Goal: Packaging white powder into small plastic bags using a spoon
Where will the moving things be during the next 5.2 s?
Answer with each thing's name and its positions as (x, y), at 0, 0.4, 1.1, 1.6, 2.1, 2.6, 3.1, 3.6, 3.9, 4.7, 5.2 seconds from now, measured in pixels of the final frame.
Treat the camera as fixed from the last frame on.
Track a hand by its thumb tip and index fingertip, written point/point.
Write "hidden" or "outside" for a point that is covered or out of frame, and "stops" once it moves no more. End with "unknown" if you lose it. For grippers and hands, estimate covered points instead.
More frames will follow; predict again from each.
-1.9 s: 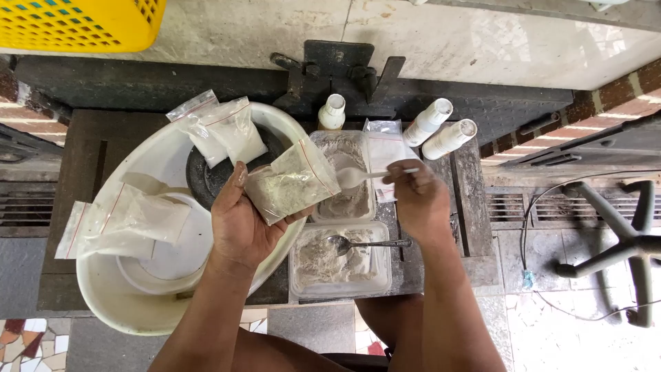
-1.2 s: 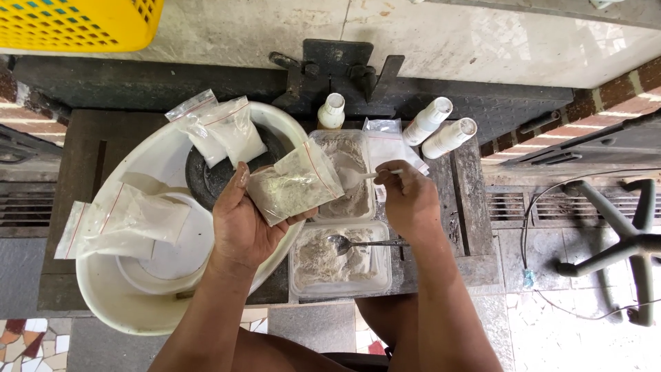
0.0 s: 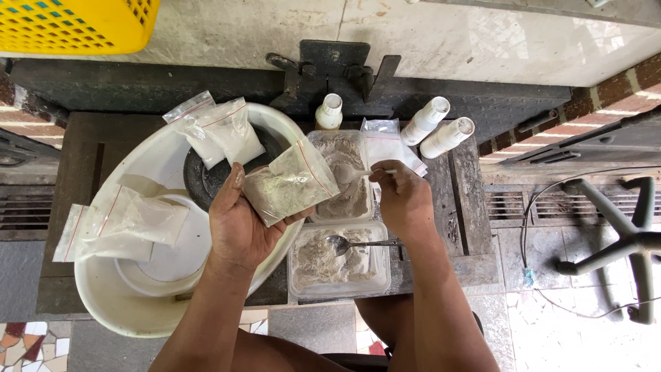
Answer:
small clear zip bag with yellowish powder: (290, 183) (290, 183) (294, 193) (306, 199) (315, 203) (315, 201) (272, 175) (277, 178) stops
white plastic spoon: (364, 173) (361, 175) (432, 179) (412, 187) (380, 203) (383, 192) (358, 163) (348, 157) (339, 173) (368, 167) (376, 162)
left hand: (234, 164)/(276, 167) (233, 164)/(276, 166) (239, 165)/(279, 176) (248, 167)/(292, 180) (259, 172)/(306, 179) (260, 173)/(306, 182) (217, 161)/(260, 161) (222, 160)/(260, 168) (222, 160)/(266, 162) (224, 163)/(265, 166) (227, 161)/(267, 168)
right hand: (383, 174)/(376, 169) (376, 176)/(370, 171) (488, 173)/(467, 175) (462, 180)/(445, 186) (410, 198)/(397, 199) (415, 192)/(398, 193) (377, 173)/(366, 163) (366, 175)/(356, 168) (350, 178)/(339, 171) (373, 166)/(374, 167) (391, 160)/(386, 163)

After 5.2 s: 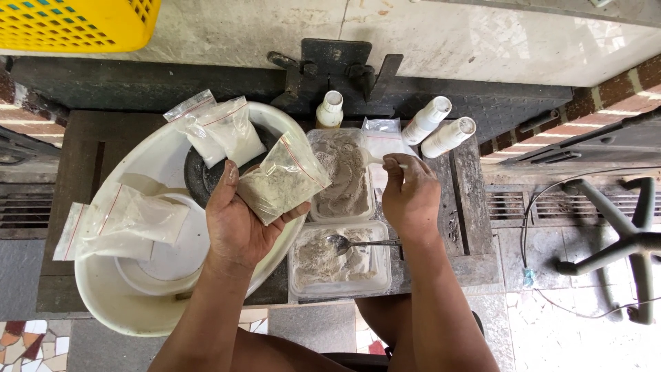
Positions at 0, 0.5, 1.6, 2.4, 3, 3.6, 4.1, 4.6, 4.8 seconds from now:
small clear zip bag with yellowish powder: (281, 180) (286, 184) (311, 201) (304, 194) (286, 185) (286, 184) (282, 181) (281, 171) (283, 171)
white plastic spoon: (377, 161) (402, 158) (399, 194) (424, 185) (360, 188) (360, 190) (368, 174) (352, 161) (340, 185)
left hand: (228, 160)/(268, 166) (232, 161)/(271, 172) (256, 170)/(301, 180) (247, 171)/(294, 173) (227, 162)/(268, 166) (224, 162)/(269, 166) (224, 163)/(264, 165) (237, 171)/(265, 162) (249, 175)/(267, 162)
right hand: (392, 159)/(386, 162) (445, 156)/(425, 159) (439, 194)/(433, 207) (478, 197)/(467, 194) (385, 187)/(372, 184) (386, 191)/(376, 187) (390, 179)/(381, 173) (375, 184)/(362, 174) (360, 191)/(344, 184)

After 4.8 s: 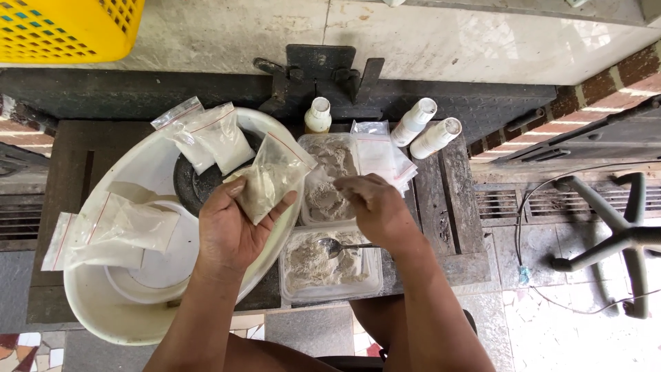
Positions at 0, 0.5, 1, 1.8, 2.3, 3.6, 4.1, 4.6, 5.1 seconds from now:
small clear zip bag with yellowish powder: (272, 177) (275, 179) (275, 187) (281, 189) (281, 188) (283, 191) stops
white plastic spoon: (329, 189) (344, 172) (355, 171) (365, 165) (361, 168) (363, 172) (380, 171) (363, 175) (359, 180)
left hand: (238, 181)/(256, 168) (239, 173)/(262, 165) (244, 174)/(265, 167) (239, 173)/(268, 170) (237, 173)/(269, 170) (236, 175)/(268, 172) (235, 173)/(269, 172) (236, 173)/(272, 171) (239, 176)/(274, 173)
right hand: (349, 194)/(333, 188) (362, 179)/(351, 173) (371, 171)/(367, 171) (377, 167)/(370, 164) (378, 165)/(370, 164) (380, 165)/(371, 168) (419, 160)/(400, 167) (392, 168)/(376, 169) (382, 175)/(371, 175)

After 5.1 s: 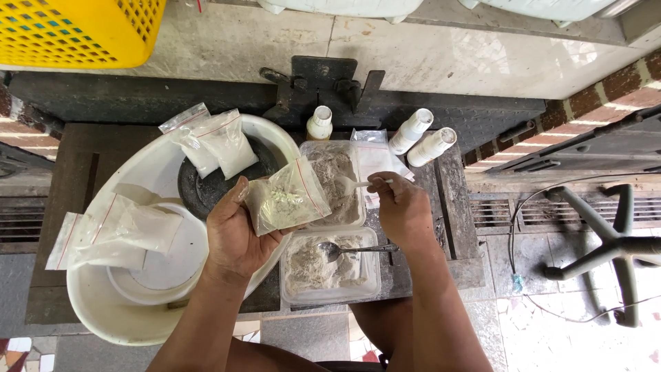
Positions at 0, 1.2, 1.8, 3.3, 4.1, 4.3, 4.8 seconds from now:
white plastic spoon: (358, 185) (413, 179) (405, 182) (406, 184) (415, 191) (407, 186) (397, 189)
right hand: (380, 180)/(370, 180) (457, 169)/(433, 173) (457, 169)/(433, 178) (458, 169)/(432, 180) (483, 179)/(456, 187) (466, 175)/(439, 183) (457, 178)/(432, 188)

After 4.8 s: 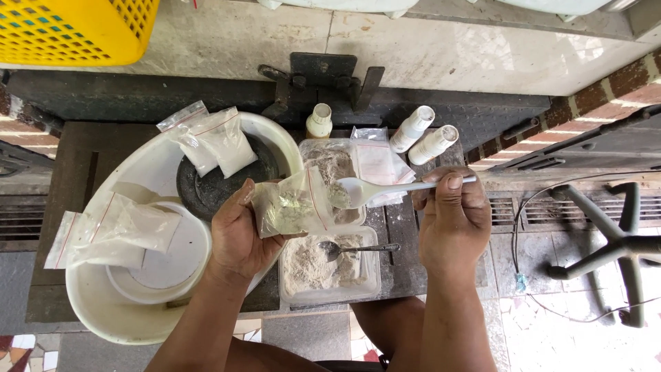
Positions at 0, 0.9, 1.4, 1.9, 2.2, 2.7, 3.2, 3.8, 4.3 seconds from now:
white plastic spoon: (398, 188) (370, 195) (363, 199) (368, 179) (354, 187) (344, 190) (340, 190) (358, 179) (360, 180)
right hand: (458, 177)/(433, 187) (403, 193)/(383, 197) (399, 197)/(379, 201) (401, 175)/(383, 176) (368, 188)/(355, 186) (355, 189)/(346, 188) (353, 188)/(345, 186) (383, 186)/(368, 177) (384, 181)/(372, 178)

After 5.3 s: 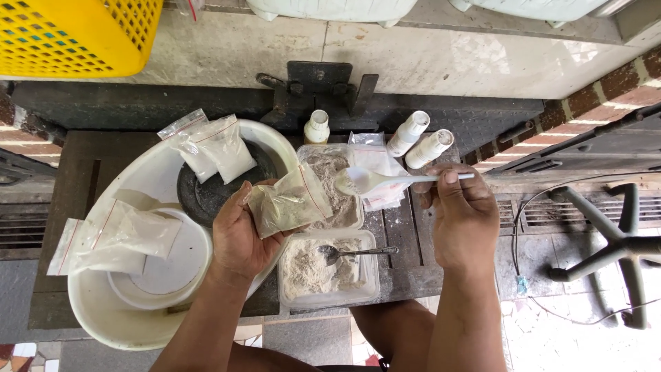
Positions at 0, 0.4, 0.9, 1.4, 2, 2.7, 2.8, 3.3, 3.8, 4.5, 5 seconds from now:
white plastic spoon: (399, 180) (388, 184) (363, 197) (368, 193) (359, 183) (373, 181) (382, 177) (386, 180) (344, 201) (387, 175) (363, 189)
right hand: (449, 174)/(429, 177) (437, 174)/(415, 179) (396, 188)/(377, 195) (406, 194)/(386, 192) (382, 181)/(371, 179) (400, 175)/(385, 175) (415, 171)/(399, 171) (430, 174)/(410, 179) (379, 199)/(361, 203) (422, 174)/(405, 176) (380, 183)/(390, 171)

